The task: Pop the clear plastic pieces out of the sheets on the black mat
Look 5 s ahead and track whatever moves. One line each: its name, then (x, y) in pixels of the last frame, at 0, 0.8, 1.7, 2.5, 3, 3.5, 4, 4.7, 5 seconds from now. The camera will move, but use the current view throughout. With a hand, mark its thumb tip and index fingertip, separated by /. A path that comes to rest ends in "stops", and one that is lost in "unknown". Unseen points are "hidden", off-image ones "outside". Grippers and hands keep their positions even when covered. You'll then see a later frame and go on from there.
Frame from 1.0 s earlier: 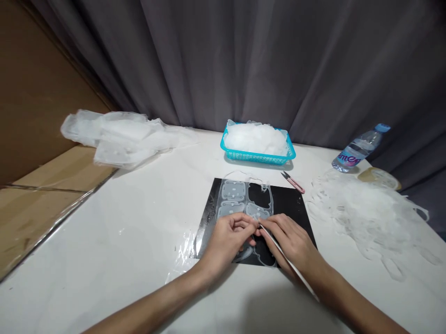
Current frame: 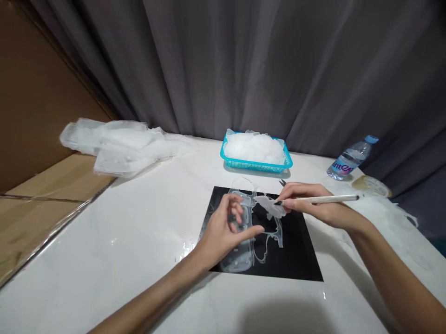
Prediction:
white pen-shaped craft knife: (319, 199) (287, 217) (283, 215) (279, 224) (283, 210) (305, 202) (294, 226) (290, 220) (290, 220)
clear molded plastic sheet: (247, 230) (245, 236) (245, 236) (244, 237) (256, 221) (265, 214) (264, 221) (269, 225) (270, 229)
clear square plastic piece: (270, 206) (242, 212) (239, 216) (239, 217) (240, 225) (245, 227) (247, 224) stops
left hand: (262, 226)/(249, 203) (256, 211)/(248, 211) (250, 204)/(242, 207) (253, 215)/(243, 209) (255, 231)/(248, 223) (254, 221)/(250, 223) (253, 214)/(249, 219) (227, 189)/(251, 212) (227, 190)/(252, 212)
right hand: (283, 201)/(278, 207) (262, 208)/(259, 213) (262, 211)/(257, 204) (257, 216)/(255, 217) (271, 196)/(273, 203) (288, 186)/(289, 191) (266, 220)/(267, 227) (263, 213)/(267, 223) (263, 212)/(268, 221)

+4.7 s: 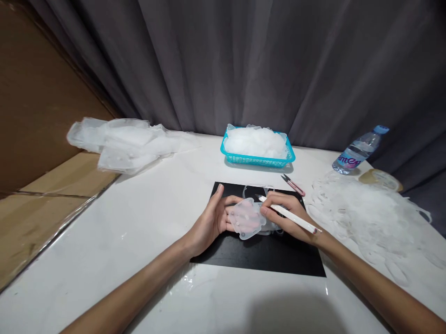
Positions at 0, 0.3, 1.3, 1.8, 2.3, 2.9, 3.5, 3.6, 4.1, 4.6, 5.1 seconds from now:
white pen-shaped craft knife: (290, 215) (289, 215) (287, 209) (286, 209) (283, 211) (277, 211) (273, 212) (274, 212) (282, 205) (282, 239) (273, 245)
clear molded plastic sheet: (268, 221) (269, 224) (265, 220) (264, 221) (266, 222) (256, 216) (254, 217) (253, 216) (259, 212) (253, 198) (250, 200)
clear square plastic piece: (246, 218) (247, 219) (249, 218) (248, 215) (252, 216) (217, 125) hidden hidden hidden hidden hidden
left hand: (225, 185)/(250, 208) (225, 185)/(250, 208) (251, 220)/(249, 218) (250, 219)/(248, 215) (255, 223)/(251, 219) (217, 125)/(220, 123) (235, 128)/(233, 121) (229, 125)/(232, 123) (252, 226)/(252, 215) (235, 185)/(231, 194) (241, 191)/(233, 191)
right hand: (262, 208)/(266, 218) (262, 208)/(267, 217) (267, 196)/(263, 202) (266, 197)/(263, 203) (264, 199)/(262, 206) (261, 198)/(259, 205) (259, 199)/(257, 205) (259, 199)/(258, 205) (268, 190)/(264, 196) (258, 235)/(258, 225) (257, 224)/(256, 225)

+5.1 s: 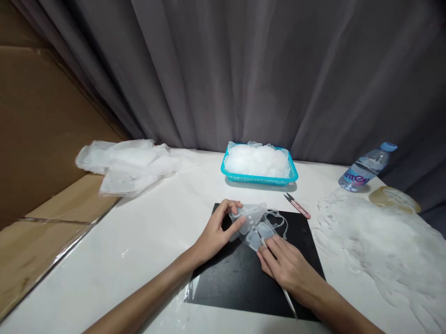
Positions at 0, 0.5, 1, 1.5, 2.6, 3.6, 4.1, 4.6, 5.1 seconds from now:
white pen-shaped craft knife: (280, 281) (282, 311) (289, 247) (299, 220) (283, 253) (280, 261) (280, 261) (278, 266) (282, 279)
clear molded plastic sheet: (254, 226) (250, 252) (250, 260) (251, 259) (247, 270) stops
clear square plastic piece: hidden (250, 231) (245, 236) stops
left hand: (244, 217)/(235, 217) (252, 265)/(254, 226) (247, 269)/(251, 225) (249, 271)/(254, 226) (249, 271)/(254, 229) (249, 266)/(254, 229) (250, 269)/(255, 229) stops
right hand: (262, 254)/(261, 254) (253, 305)/(248, 296) (267, 231)/(261, 232) (282, 205)/(282, 208) (256, 254)/(252, 256) (252, 259)/(252, 258) (254, 259)/(253, 258) (253, 260)/(250, 260) (256, 259)/(255, 266)

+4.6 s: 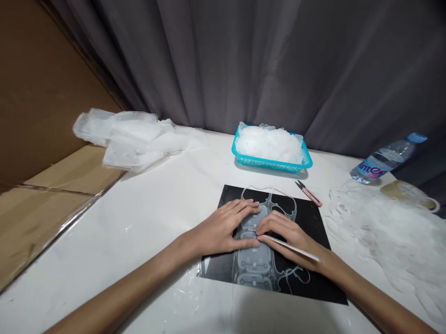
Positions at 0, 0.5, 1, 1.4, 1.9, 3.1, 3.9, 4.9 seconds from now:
white pen-shaped craft knife: (290, 247) (293, 259) (289, 258) (314, 170) (313, 202) (288, 227) (290, 228) (301, 215)
clear square plastic piece: (252, 220) (253, 218) (253, 216) (278, 170) (248, 201) (242, 203) (235, 205) (243, 214)
left hand: (260, 248)/(262, 212) (259, 250)/(261, 212) (258, 248)/(253, 188) (254, 244)/(253, 197) (259, 208)/(256, 204) (255, 209)/(250, 206) (248, 211)/(240, 213) (245, 196)/(258, 208)
right hand: (262, 240)/(260, 240) (266, 239)/(264, 246) (259, 241)/(251, 234) (289, 161)/(284, 165) (275, 195)/(258, 189) (255, 217)/(260, 219) (264, 213)/(263, 211) (285, 224)/(262, 211)

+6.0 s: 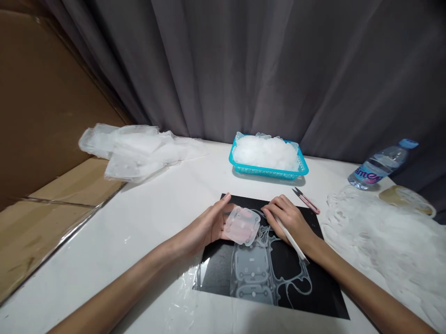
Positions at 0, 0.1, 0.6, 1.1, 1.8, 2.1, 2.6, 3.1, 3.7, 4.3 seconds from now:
white pen-shaped craft knife: (290, 238) (290, 236) (288, 237) (289, 235) (293, 239) (290, 242) (289, 242) (290, 242) (290, 242) (293, 246)
clear square plastic piece: (242, 225) (242, 224) (243, 227) (249, 232) (249, 223) (250, 222) (250, 221) stops
left hand: (234, 192)/(253, 215) (234, 193)/(253, 215) (234, 194)/(253, 218) (233, 195)/(256, 214) (236, 222)/(249, 198) (236, 223)/(251, 198) (242, 217)/(251, 198) (243, 211)/(255, 201) (244, 212)/(252, 201) (249, 222)/(253, 209)
right hand: (267, 210)/(263, 214) (267, 210)/(262, 214) (267, 210)/(262, 215) (268, 208)/(264, 213) (269, 215)/(264, 212) (259, 244)/(260, 211) (259, 238)/(259, 211) (265, 230)/(259, 213) (264, 230)/(259, 213) (269, 221)/(263, 216)

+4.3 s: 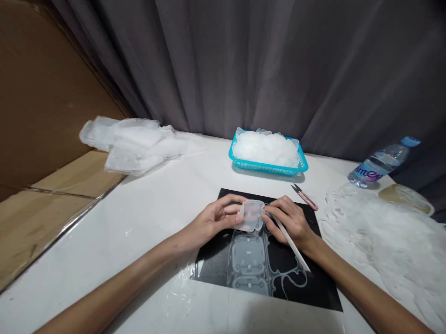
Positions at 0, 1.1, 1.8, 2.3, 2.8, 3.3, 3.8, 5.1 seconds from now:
white pen-shaped craft knife: (289, 241) (290, 242) (290, 240) (291, 242) (290, 240) (293, 241) (292, 239) (289, 253)
clear square plastic piece: (251, 215) (252, 221) (254, 223) (252, 217) (252, 222) (257, 223) (255, 222) (244, 220)
left hand: (246, 216)/(251, 204) (249, 219)/(250, 213) (251, 221)/(251, 216) (248, 212)/(243, 213) (249, 222)/(252, 209) (251, 228)/(255, 209) (253, 229)/(250, 215) (248, 218)/(247, 200)
right hand: (266, 216)/(260, 211) (263, 215)/(264, 215) (265, 213)/(263, 214) (265, 214)/(263, 216) (267, 212)/(263, 216) (268, 211)/(263, 218) (264, 216)/(261, 217) (264, 225)/(258, 217)

